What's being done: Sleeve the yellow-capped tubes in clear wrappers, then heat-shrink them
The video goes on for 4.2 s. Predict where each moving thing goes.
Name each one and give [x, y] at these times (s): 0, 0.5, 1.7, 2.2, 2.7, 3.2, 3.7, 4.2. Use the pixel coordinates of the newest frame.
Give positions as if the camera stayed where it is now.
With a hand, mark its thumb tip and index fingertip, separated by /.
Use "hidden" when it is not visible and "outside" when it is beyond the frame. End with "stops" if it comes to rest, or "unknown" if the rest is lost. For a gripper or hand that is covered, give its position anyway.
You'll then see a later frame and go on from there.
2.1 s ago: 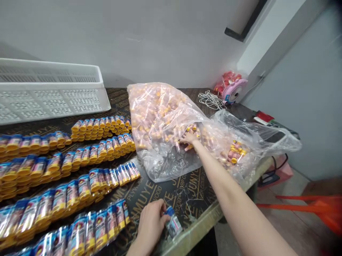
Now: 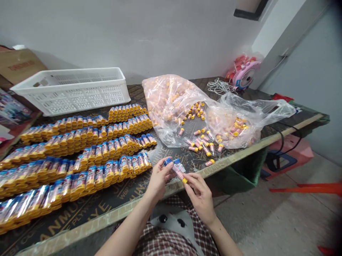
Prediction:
yellow-capped pink tube: [181, 176] [182, 188] [173, 183] hidden hidden hidden hidden hidden
clear wrapper with blue band: [172, 165] [181, 182] [172, 178] hidden hidden hidden hidden hidden
yellow-capped pink tube: hidden hidden hidden hidden [192, 151] [205, 155] [202, 161] [197, 168]
left hand: [173, 163]/[173, 159] [184, 179]/[183, 181] [175, 176]/[173, 178] [122, 157]/[115, 152] [176, 163]/[173, 162] [175, 164]/[174, 164] [176, 160]/[171, 160] [175, 156]/[174, 159]
right hand: [187, 186]/[183, 176] [186, 195]/[188, 168] [180, 183]/[181, 157] [187, 149]/[186, 145] [193, 155]/[191, 151] [201, 155]/[205, 147] [203, 165]/[202, 159] [201, 179]/[201, 168]

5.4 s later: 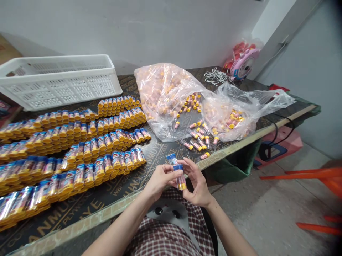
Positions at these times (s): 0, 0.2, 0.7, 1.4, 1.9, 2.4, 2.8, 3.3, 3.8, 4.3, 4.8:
yellow-capped pink tube: [181, 181] [181, 181] [166, 174] hidden hidden hidden hidden hidden hidden hidden hidden
clear wrapper with blue band: [180, 175] [179, 175] [168, 169] hidden hidden hidden hidden hidden hidden hidden hidden
yellow-capped pink tube: [188, 145] [188, 145] [187, 145] [187, 146] [189, 146] [194, 147] [194, 159] [189, 160] [179, 168] [182, 178] [182, 178]
clear wrapper with blue band: hidden hidden hidden [174, 162] [174, 163] [175, 162] [174, 156] [171, 155] [171, 158] [179, 172] [180, 172]
left hand: [183, 172]/[183, 173] [183, 171]/[183, 173] [169, 165]/[164, 162] [105, 152]/[97, 154] [171, 159]/[168, 158] [169, 160]/[170, 160] [172, 154]/[169, 153] [168, 150]/[166, 154] [174, 155]/[174, 155] [185, 175]/[185, 174] [185, 176]/[185, 175]
right hand: [185, 189]/[184, 161] [185, 188]/[185, 160] [178, 170]/[180, 148] [188, 148]/[188, 145] [189, 148]/[189, 144] [194, 149]/[193, 142] [198, 166]/[199, 156] [195, 172]/[194, 163] [187, 175]/[183, 164] [185, 185]/[183, 158] [184, 185]/[185, 157]

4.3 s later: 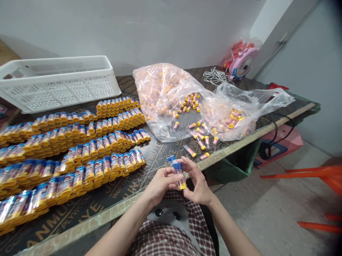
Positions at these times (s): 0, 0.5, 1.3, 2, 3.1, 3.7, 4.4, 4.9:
yellow-capped pink tube: [181, 180] [181, 179] [125, 171] hidden hidden hidden hidden hidden
clear wrapper with blue band: [179, 173] [179, 173] [125, 165] hidden hidden hidden hidden hidden
yellow-capped pink tube: [190, 151] [190, 151] [188, 151] [189, 152] [194, 149] [193, 156] [186, 161] [179, 170]
clear wrapper with blue band: hidden hidden [173, 163] [173, 163] [173, 161] [172, 154] [171, 155] [176, 164]
left hand: [184, 176]/[185, 175] [184, 177]/[185, 176] [129, 168]/[127, 165] [131, 155]/[130, 156] [169, 158]/[168, 158] [171, 154]/[165, 152] [167, 150]/[166, 155] [178, 161]/[179, 162]
right hand: [185, 186]/[183, 159] [184, 187]/[185, 158] [185, 152]/[188, 140] [188, 152]/[189, 146] [194, 150]/[192, 146] [198, 166]/[197, 157] [192, 172]/[189, 163] [186, 175]/[188, 157]

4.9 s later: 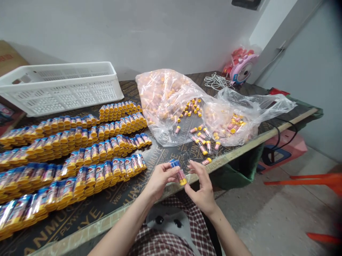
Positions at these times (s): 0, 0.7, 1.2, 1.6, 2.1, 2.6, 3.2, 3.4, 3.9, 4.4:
yellow-capped pink tube: [181, 176] [184, 186] [127, 180] [60, 180] hidden hidden hidden hidden hidden hidden
clear wrapper with blue band: [177, 170] [182, 180] [126, 173] [59, 177] hidden hidden hidden hidden hidden hidden
yellow-capped pink tube: hidden hidden hidden hidden [184, 160] [179, 169] [191, 163] [190, 163] [188, 164] [179, 169]
clear wrapper with blue band: hidden hidden [170, 169] [170, 169] [174, 167] [173, 165] [173, 168] [172, 165] [171, 159] [170, 160]
handful of yellow-capped pink tubes: [202, 140] [202, 140] [201, 143] [201, 145] [200, 147] stops
left hand: [180, 167]/[181, 168] [186, 178]/[187, 178] [131, 169]/[127, 164] [74, 174]/[67, 174] [170, 168]/[169, 166] [168, 166]/[168, 165] [168, 164]/[169, 164] [170, 160]/[167, 160] [168, 154]/[167, 158] [172, 157]/[170, 158]
right hand: [188, 182]/[190, 163] [187, 195]/[188, 165] unknown

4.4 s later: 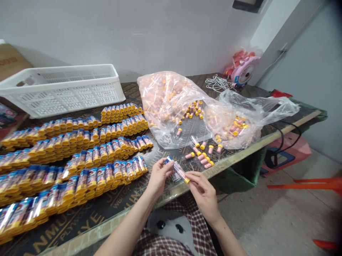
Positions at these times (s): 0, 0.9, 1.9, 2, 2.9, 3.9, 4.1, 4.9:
yellow-capped pink tube: [182, 174] [186, 187] [48, 186] hidden hidden hidden hidden hidden
clear wrapper with blue band: [172, 164] [184, 181] [45, 184] hidden hidden hidden hidden hidden
yellow-capped pink tube: hidden hidden hidden hidden [188, 163] [188, 166] [188, 166] [179, 181]
clear wrapper with blue band: hidden hidden [175, 171] [175, 171] [174, 172] [171, 160] [173, 161] [177, 174]
left hand: [174, 161]/[172, 161] [189, 182]/[188, 180] [59, 183]/[55, 180] [53, 181]/[49, 180] [170, 169]/[169, 165] [170, 158]/[169, 160] [169, 157]/[168, 161] [179, 170]/[180, 172]
right hand: [191, 183]/[185, 176] [189, 195]/[189, 166] [187, 163]/[183, 155] [187, 163]/[184, 155] [188, 165]/[183, 161] [193, 175]/[191, 167] [192, 175]/[190, 166] [185, 187]/[185, 162]

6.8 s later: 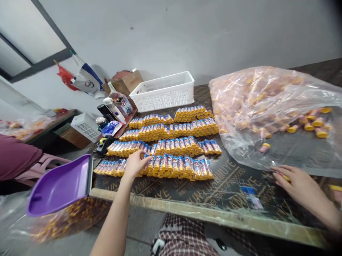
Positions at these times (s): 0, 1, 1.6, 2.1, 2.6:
yellow-capped pink tube: hidden [279, 182] [310, 208] [295, 212] [275, 210]
clear wrapper with blue band: [252, 198] [249, 195] [254, 184] [253, 185] [254, 188]
left hand: [152, 155]/[146, 156] [247, 189]/[245, 188] [258, 181]/[249, 178] [254, 176]/[247, 181] [268, 191]/[260, 186]
right hand: [274, 172]/[271, 171] [277, 170]/[275, 163] [318, 222]/[314, 206] [303, 234]/[306, 218] [292, 229]/[284, 211]

